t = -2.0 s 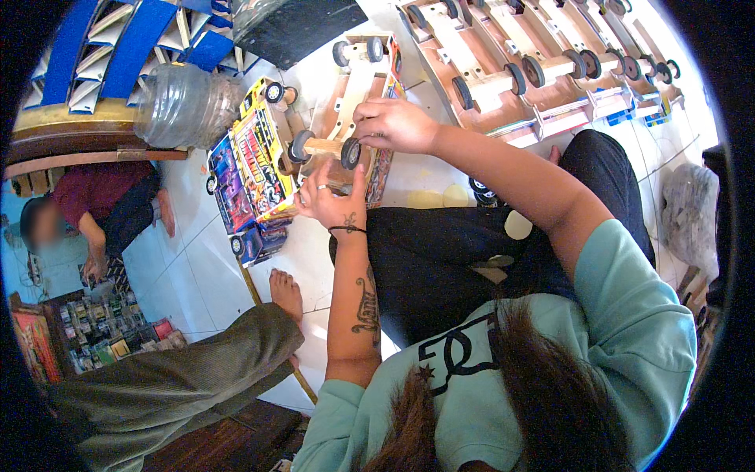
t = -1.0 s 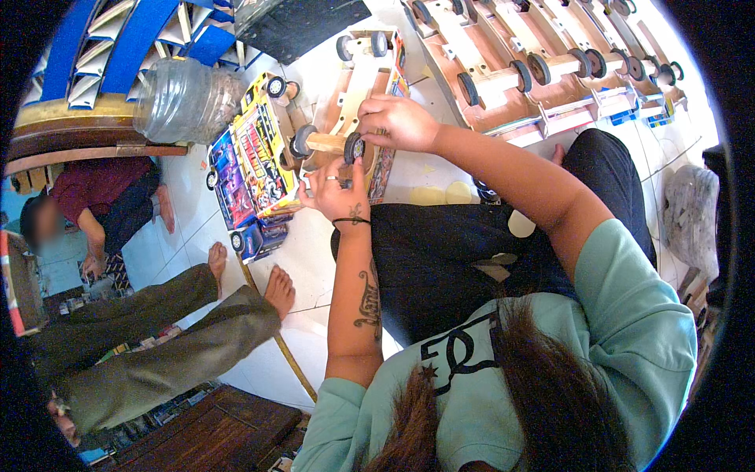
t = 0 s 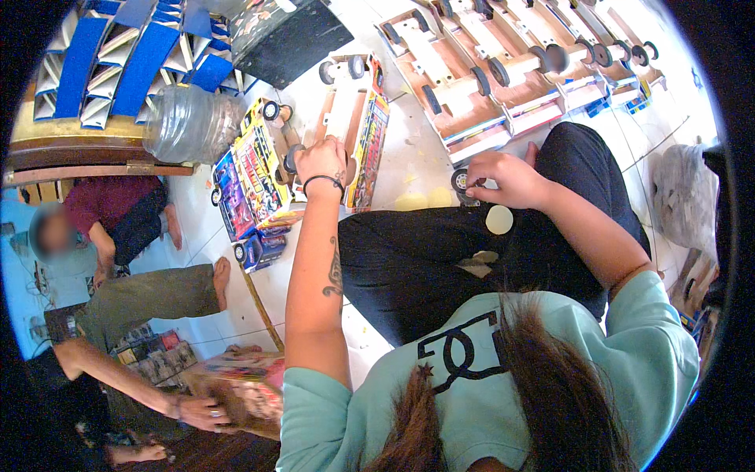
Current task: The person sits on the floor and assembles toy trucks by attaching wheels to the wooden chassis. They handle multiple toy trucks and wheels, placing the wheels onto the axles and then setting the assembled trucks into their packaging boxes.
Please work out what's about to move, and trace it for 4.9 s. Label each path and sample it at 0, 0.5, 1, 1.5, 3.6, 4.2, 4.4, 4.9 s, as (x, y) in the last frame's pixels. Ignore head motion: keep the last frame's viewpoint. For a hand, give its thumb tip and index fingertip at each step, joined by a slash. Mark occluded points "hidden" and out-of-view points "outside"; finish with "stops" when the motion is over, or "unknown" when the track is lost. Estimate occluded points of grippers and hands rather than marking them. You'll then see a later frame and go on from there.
round wheel sticker: (461, 181) (463, 182) (463, 181) (464, 181) (443, 209) (442, 199) stops
left hand: (340, 141)/(332, 148) (341, 165)/(326, 175) (346, 169)/(330, 176) (346, 169)/(330, 175) (438, 203)/(442, 202) stops
right hand: (474, 195)/(475, 188) (482, 202)/(485, 191) (488, 202)/(492, 189) (489, 201)/(493, 187) (450, 203)/(450, 195) (450, 200)/(453, 190) (451, 202)/(453, 192) (455, 202)/(459, 194)

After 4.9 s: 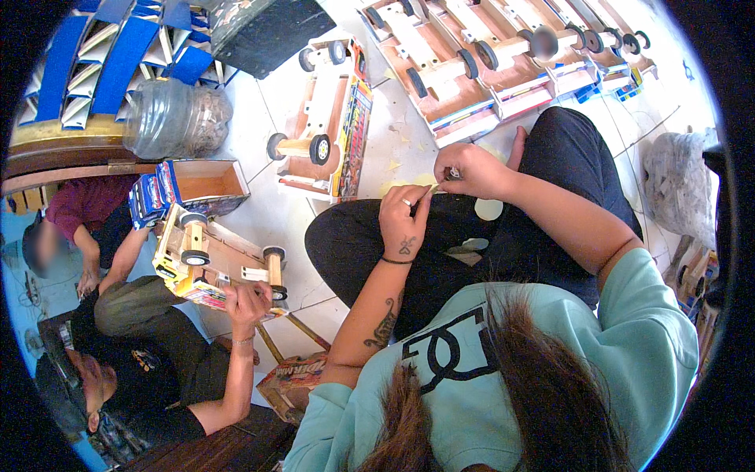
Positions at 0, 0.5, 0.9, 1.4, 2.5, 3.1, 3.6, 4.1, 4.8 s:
round wheel sticker: (433, 189) (433, 189) (435, 190) (434, 189) (419, 178) (420, 179) (418, 180) (423, 187) (420, 181)
left hand: (428, 195)/(425, 189) (429, 196)/(428, 190) (431, 198)/(429, 190) (428, 195)/(426, 189) (427, 190)/(425, 189) (427, 192)/(427, 193) (426, 189)/(425, 191) (411, 191)/(411, 191) (422, 202)/(419, 199)
right hand: (443, 189)/(446, 180) (445, 193)/(448, 184) (447, 193)/(447, 180) (446, 190)/(448, 181) (434, 190)/(437, 183) (437, 190)/(438, 186) (436, 189)/(437, 185) (445, 186)/(446, 182) (424, 194)/(435, 197)

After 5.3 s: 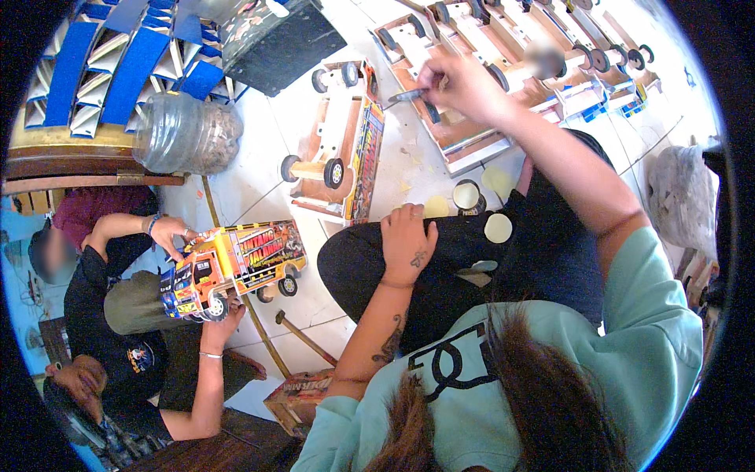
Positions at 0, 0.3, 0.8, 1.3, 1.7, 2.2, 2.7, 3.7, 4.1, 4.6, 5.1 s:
round wheel sticker: (405, 96) (359, 60) (352, 72) (354, 76) (353, 74) (353, 74) (353, 74) (352, 72) (351, 72) (349, 72) hidden
right hand: (428, 93)/(426, 88) (364, 54)/(360, 54) (360, 63)/(352, 59) (357, 67)/(348, 61) (355, 64)/(345, 58) (353, 63)/(347, 57) (355, 65)/(345, 57) (332, 89)/(349, 82) (334, 89)/(353, 75) (326, 90)/(354, 67) (322, 85)/(351, 71)

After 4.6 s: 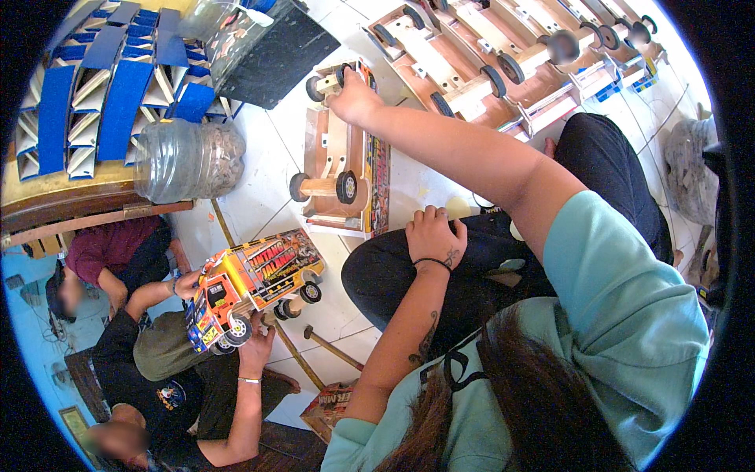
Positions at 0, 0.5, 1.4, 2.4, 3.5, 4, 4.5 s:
left hand: (455, 221)/(442, 215) (455, 221)/(441, 216) (454, 230)/(444, 226) (445, 210)/(429, 195) (351, 171)/(335, 174) (346, 158)/(334, 168) (357, 165)/(336, 169)
right hand: (325, 97)/(351, 68) (320, 92)/(349, 73) (312, 92)/(349, 71) (499, 203)/(476, 179) (558, 150)/(543, 139) stops

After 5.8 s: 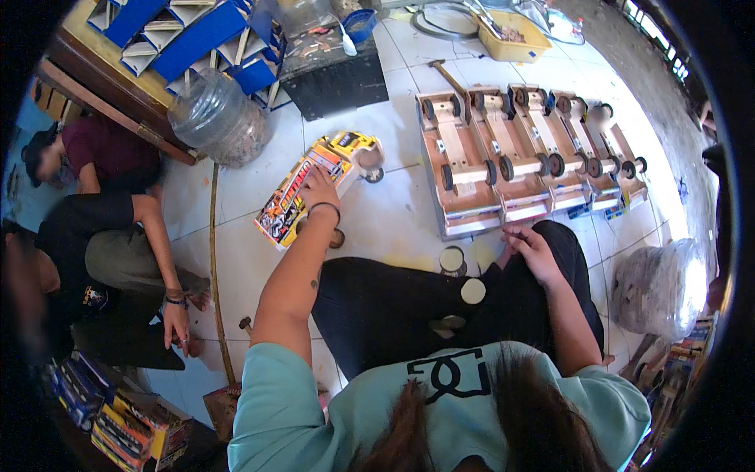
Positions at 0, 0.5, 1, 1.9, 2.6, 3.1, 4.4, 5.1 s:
round wheel sticker: (473, 291) (473, 291) (473, 291) (473, 291) (433, 281) (435, 276) (438, 295) (430, 286)
left hand: (327, 188)/(321, 164) (405, 263)/(391, 225) (426, 289)/(424, 264) (424, 291)/(423, 269) (423, 281)/(426, 276) (429, 284)/(429, 275) (433, 298)/(434, 292) (428, 288)/(431, 278)
right hand: (511, 239)/(504, 230) (478, 294)/(472, 276) (448, 265)/(445, 254) (452, 260)/(452, 254) (443, 275)/(439, 263) (441, 279)/(443, 269) (445, 297)/(447, 290) (440, 286)/(445, 280)

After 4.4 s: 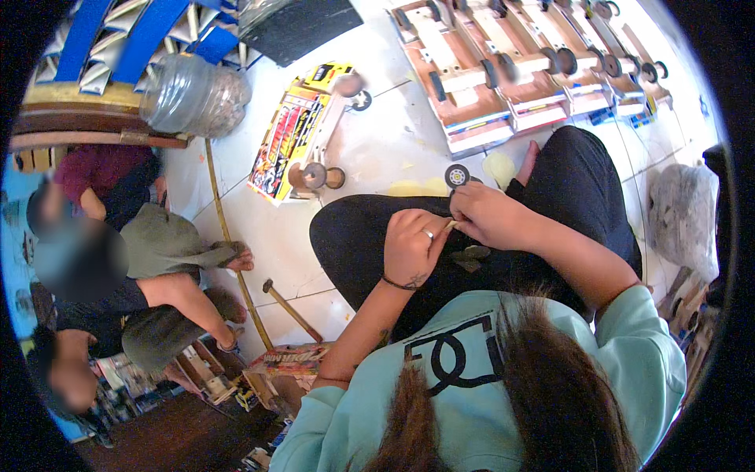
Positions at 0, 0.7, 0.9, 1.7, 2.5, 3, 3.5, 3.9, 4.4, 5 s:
round wheel sticker: (453, 224) (446, 214) (444, 214) (445, 217) (441, 217) (435, 215) (340, 198) (317, 198) (327, 170) (323, 170)
left hand: (447, 229)/(446, 223) (438, 218)/(440, 207) (437, 218)/(439, 208) (437, 220)/(435, 215) (435, 220)/(434, 220) (430, 220)/(427, 220) (344, 210)/(340, 207) (337, 215)/(329, 211) (320, 205)/(311, 199) (327, 180)/(338, 185)
right hand: (460, 227)/(462, 218) (451, 215)/(455, 207) (449, 216)/(453, 207) (451, 221)/(452, 213) (452, 228)/(447, 217) (446, 225)/(437, 212) (417, 220)/(421, 211) (330, 204)/(340, 207) (340, 165)/(344, 146) (338, 166)/(341, 144)

